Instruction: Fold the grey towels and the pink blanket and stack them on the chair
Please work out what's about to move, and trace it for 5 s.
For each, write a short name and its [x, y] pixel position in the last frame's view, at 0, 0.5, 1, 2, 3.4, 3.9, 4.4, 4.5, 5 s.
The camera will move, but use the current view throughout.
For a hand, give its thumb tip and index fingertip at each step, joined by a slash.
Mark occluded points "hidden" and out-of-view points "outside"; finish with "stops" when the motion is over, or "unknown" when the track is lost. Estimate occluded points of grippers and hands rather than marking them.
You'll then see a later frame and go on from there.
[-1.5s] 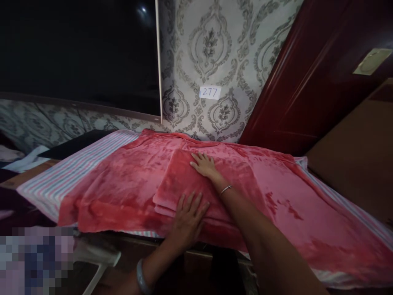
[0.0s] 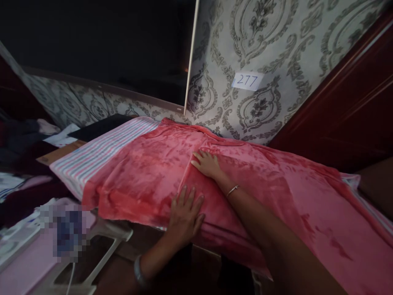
left hand: [199, 212]/[203, 196] [197, 209]/[202, 196] [201, 202]/[206, 186] [213, 194]/[214, 181] [279, 192]/[284, 182] [283, 195]/[283, 182] [285, 194]/[286, 180] [284, 190]/[285, 177] [256, 178]/[257, 167]
right hand: [191, 162]/[193, 153] [190, 161]/[193, 151] [214, 198]/[211, 181] [261, 211]/[261, 194] [261, 227]/[261, 210] [261, 232]/[263, 213] [267, 232]/[262, 214] [269, 230]/[262, 214] [233, 220]/[232, 200]

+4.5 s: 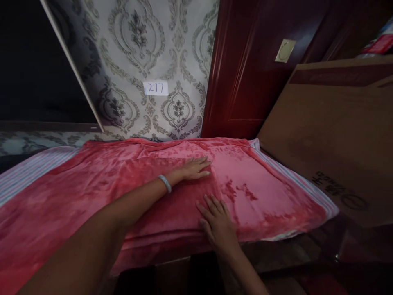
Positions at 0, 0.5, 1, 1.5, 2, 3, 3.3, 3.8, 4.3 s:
left hand: [208, 174]/[210, 162] [190, 173]/[192, 162] [190, 173]/[192, 162] [181, 170]/[183, 161] [170, 175]/[174, 164] [157, 175]/[161, 159] [151, 179]/[153, 166] [150, 178]/[153, 165] [174, 168]/[176, 159]
right hand: [201, 215]/[195, 203] [170, 224]/[168, 204] [173, 224]/[168, 205] [164, 213]/[160, 200] [146, 226]/[142, 206] [133, 231]/[130, 211] [121, 243]/[118, 220] [120, 253]/[119, 225] [168, 221]/[166, 203]

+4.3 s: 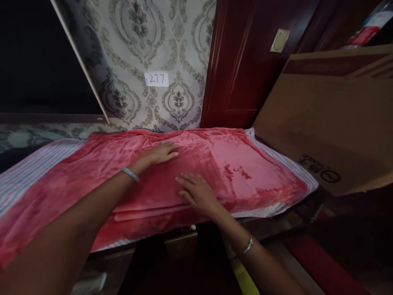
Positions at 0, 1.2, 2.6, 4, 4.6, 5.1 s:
left hand: [178, 154]/[178, 147] [203, 155]/[204, 147] [202, 151]/[201, 145] [180, 160]/[181, 151] [170, 167]/[172, 156] [169, 166]/[171, 155]
right hand: [177, 195]/[174, 182] [202, 194]/[196, 182] [206, 187]/[201, 177] [180, 194]/[176, 184] [161, 200]/[157, 186] [163, 200]/[158, 187]

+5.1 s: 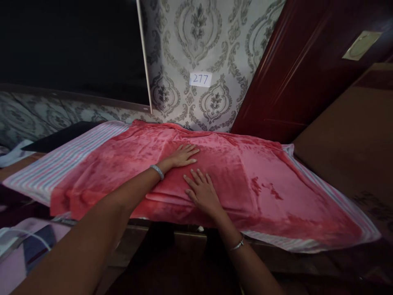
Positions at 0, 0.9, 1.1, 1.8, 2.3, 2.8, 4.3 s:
folded pink blanket: [201, 174] [201, 174] [201, 174] [205, 162] [211, 165] [200, 170] [199, 173]
left hand: [196, 161]/[199, 151] [175, 192]/[177, 175] [165, 200]/[170, 179] [152, 166]/[159, 157] [163, 104]/[164, 103] [182, 136]/[182, 131] [194, 204]/[204, 192]
right hand: [186, 190]/[183, 177] [228, 198]/[225, 183] [233, 210]/[234, 191] [258, 182]/[253, 167] [270, 122]/[270, 116] [225, 146]/[224, 141] [190, 171]/[183, 163]

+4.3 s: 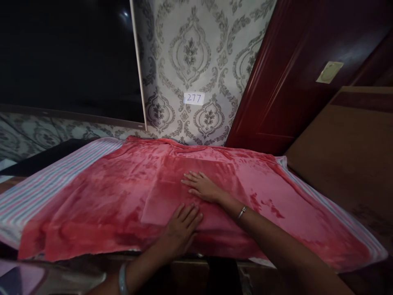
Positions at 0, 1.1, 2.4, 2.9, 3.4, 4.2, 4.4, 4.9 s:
left hand: [193, 230]/[204, 216] [180, 220]/[188, 204] [187, 165]/[186, 157] [193, 163]/[192, 156] [222, 165]/[226, 168] [219, 162]/[222, 161] [205, 156]/[210, 163] [197, 164]/[203, 168]
right hand: [188, 191]/[180, 182] [194, 170]/[193, 161] [211, 168]/[211, 160] [215, 169]/[214, 161] [211, 182]/[208, 171] [221, 222]/[211, 198] [202, 188]/[195, 175] [192, 196]/[185, 185]

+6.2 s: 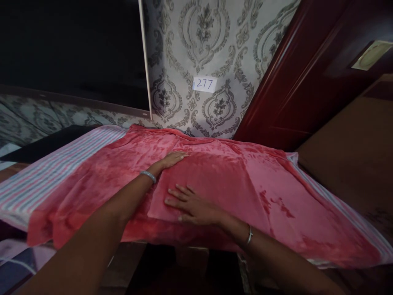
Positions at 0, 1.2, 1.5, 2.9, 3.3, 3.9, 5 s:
left hand: [184, 157]/[188, 156] [189, 160]/[188, 152] [184, 156]/[181, 150] [183, 156]/[179, 156] [175, 156]/[173, 155] [177, 148]/[174, 150] [171, 145]/[171, 150]
right hand: [174, 223]/[164, 202] [226, 164]/[226, 159] [233, 163]/[233, 159] unknown

